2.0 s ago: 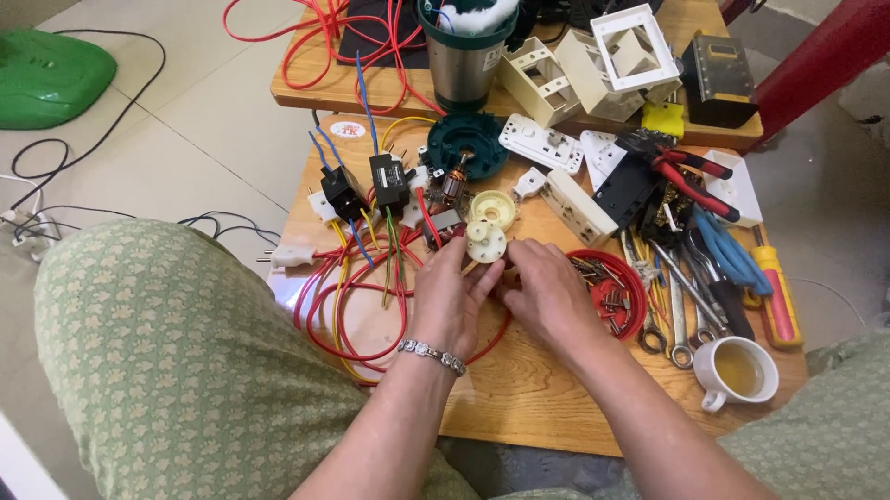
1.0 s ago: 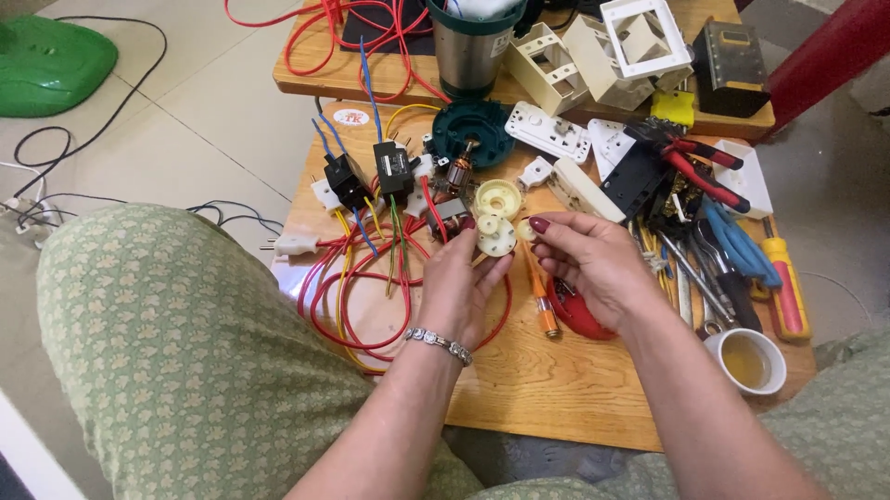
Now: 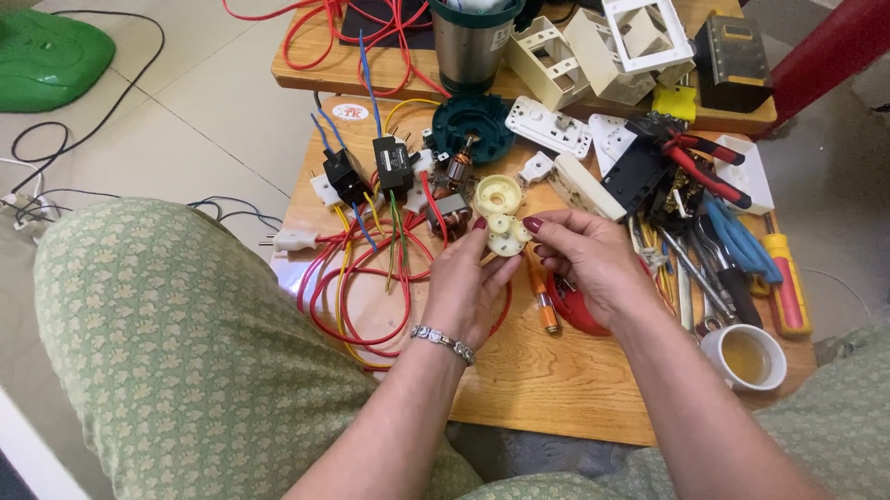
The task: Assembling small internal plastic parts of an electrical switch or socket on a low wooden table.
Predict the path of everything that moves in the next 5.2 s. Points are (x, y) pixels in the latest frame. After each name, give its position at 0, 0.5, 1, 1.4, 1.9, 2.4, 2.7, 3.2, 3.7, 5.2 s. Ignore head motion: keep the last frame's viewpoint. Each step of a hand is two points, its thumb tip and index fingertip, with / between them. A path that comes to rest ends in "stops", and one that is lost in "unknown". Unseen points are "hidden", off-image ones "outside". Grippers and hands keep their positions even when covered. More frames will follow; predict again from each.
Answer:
cream plastic gear carrier plate: (505, 239) (502, 233) (498, 227) (503, 229) (504, 236) (490, 227) (452, 208) (460, 211) (504, 230) (509, 235)
small cream plastic gear: (520, 231) (516, 223) (511, 216) (515, 217) (502, 220) (484, 213) hidden hidden hidden hidden
small cream plastic gear: hidden hidden hidden hidden hidden hidden (476, 286) (507, 255) (540, 221) (520, 233)
left hand: (484, 224)/(495, 227) (479, 217)/(487, 223) (476, 214)/(485, 219) (477, 223)/(487, 222) (486, 211)/(490, 222) (473, 210)/(475, 218) (437, 198)/(438, 200) (445, 204)/(446, 203) (493, 215)/(489, 215) (502, 223)/(499, 222)
right hand: (531, 228)/(533, 221) (549, 215)/(536, 225) (501, 254)/(517, 217) (496, 254)/(521, 224) (516, 258)/(522, 231) (537, 242)/(524, 238) (509, 264)/(504, 259) (486, 293)/(483, 277) (546, 215)/(546, 206) (525, 229)/(531, 227)

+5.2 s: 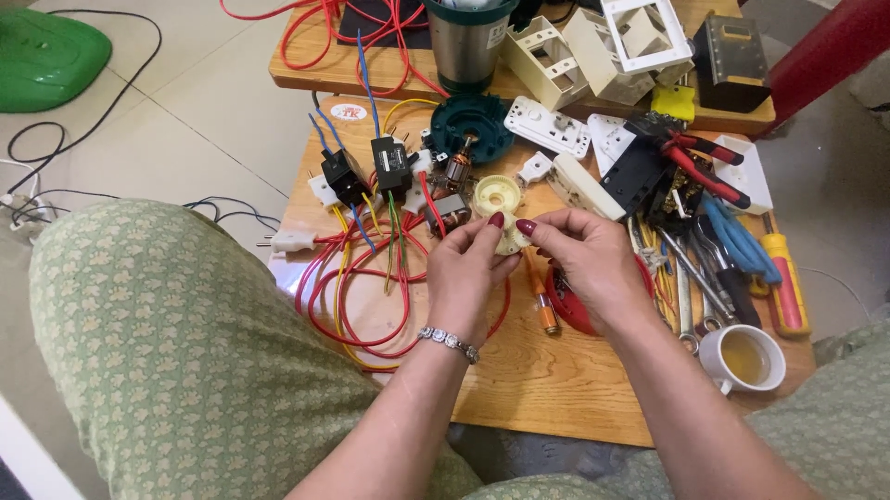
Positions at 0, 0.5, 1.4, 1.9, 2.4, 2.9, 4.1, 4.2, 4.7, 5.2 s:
small cream plastic gear: (519, 233) (517, 236) (520, 231) (522, 233) (519, 235) (517, 233) (534, 222) (535, 222) (509, 232) (511, 232)
right hand: (524, 229)/(530, 228) (521, 231)/(528, 230) (526, 225)/(530, 220) (529, 224)/(528, 224) (523, 230)/(525, 230) (524, 230)/(527, 227) (540, 243)/(539, 209) (536, 243)/(543, 208) (510, 249)/(514, 217) (508, 250)/(515, 217)

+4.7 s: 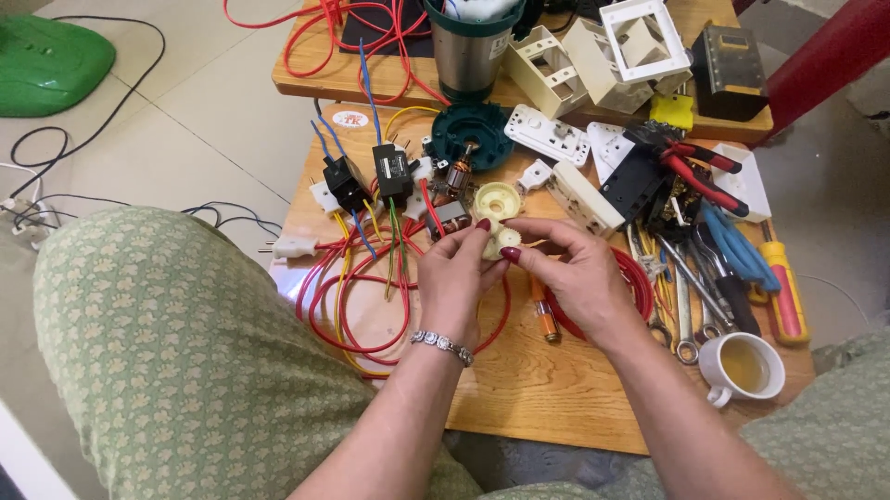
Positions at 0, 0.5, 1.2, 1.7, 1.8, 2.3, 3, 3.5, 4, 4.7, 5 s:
small cream plastic gear: (508, 239) (509, 239) (509, 241) (529, 235) (527, 235) (516, 237) (512, 241) stops
right hand: (509, 256)/(513, 224) (507, 256)/(514, 223) (505, 260)/(515, 227) (538, 229)/(534, 230) (536, 230)/(533, 227) (530, 239)/(523, 230) (526, 243)/(524, 228) (525, 241)/(525, 224) (523, 240)/(520, 223) (518, 253)/(519, 226) (519, 256)/(520, 231)

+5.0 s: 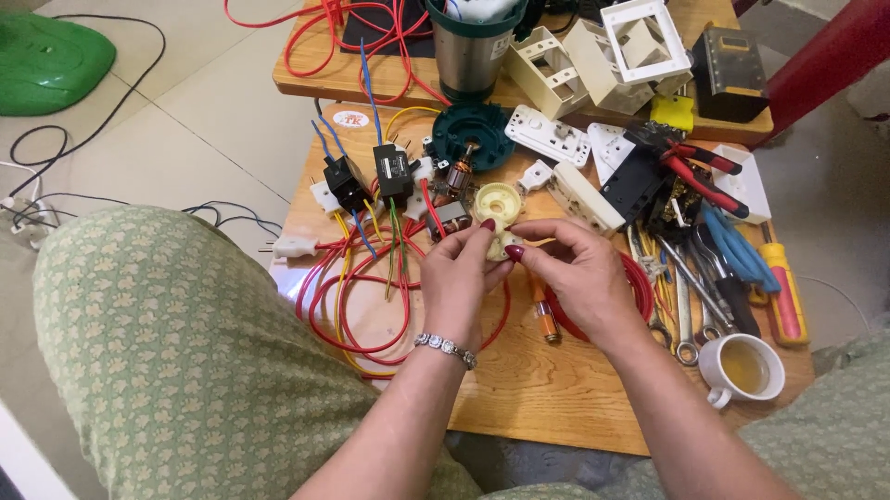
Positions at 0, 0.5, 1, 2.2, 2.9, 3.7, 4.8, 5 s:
cream plastic gear carrier plate: (501, 243) (499, 240) (526, 238) (543, 252) (478, 228) (483, 228) (520, 227) (525, 238)
small cream plastic gear: hidden hidden (524, 222) (543, 237) (472, 214) (478, 215) (517, 212) (524, 224)
small cream plastic gear: (509, 242) (508, 239) (540, 242) (556, 258) (492, 229) (498, 230) (533, 229) (538, 243)
cream plastic cover disc with centre hole: (496, 204) (496, 204) (496, 204) (496, 204) (496, 204) (520, 233) (554, 200) (550, 211)
cream round plastic housing cup: (496, 204) (496, 204) (496, 204) (496, 204) (496, 204) (521, 233) (508, 217) (508, 217)
left hand: (491, 227)/(490, 232) (488, 227)/(489, 230) (500, 211)/(518, 221) (510, 223)/(535, 237) (452, 217)/(465, 210) (456, 210)/(471, 210) (490, 206)/(509, 204) (497, 214)/(515, 217)
right hand: (518, 254)/(519, 229) (517, 248)/(519, 227) (558, 216)/(545, 209) (564, 208)/(544, 223) (527, 247)/(503, 214) (524, 257)/(532, 239) (570, 198)/(571, 177) (567, 210)/(567, 195)

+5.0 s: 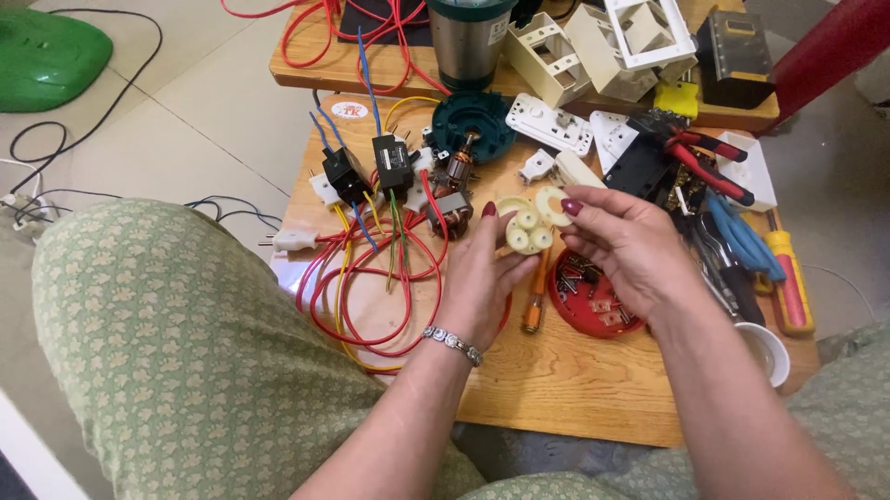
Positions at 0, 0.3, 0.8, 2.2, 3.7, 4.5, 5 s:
cream plastic cover disc with centre hole: (555, 206) (550, 232) (532, 237) (532, 233) stops
left hand: (500, 209)/(518, 212) (501, 212)/(516, 216) (509, 218)/(523, 222) (538, 232)/(522, 220) (525, 228)/(518, 220) stops
right hand: (571, 205)/(570, 190) (559, 219)/(563, 197) (540, 223)/(547, 203) (544, 223)/(550, 206) (540, 228)/(542, 214) stops

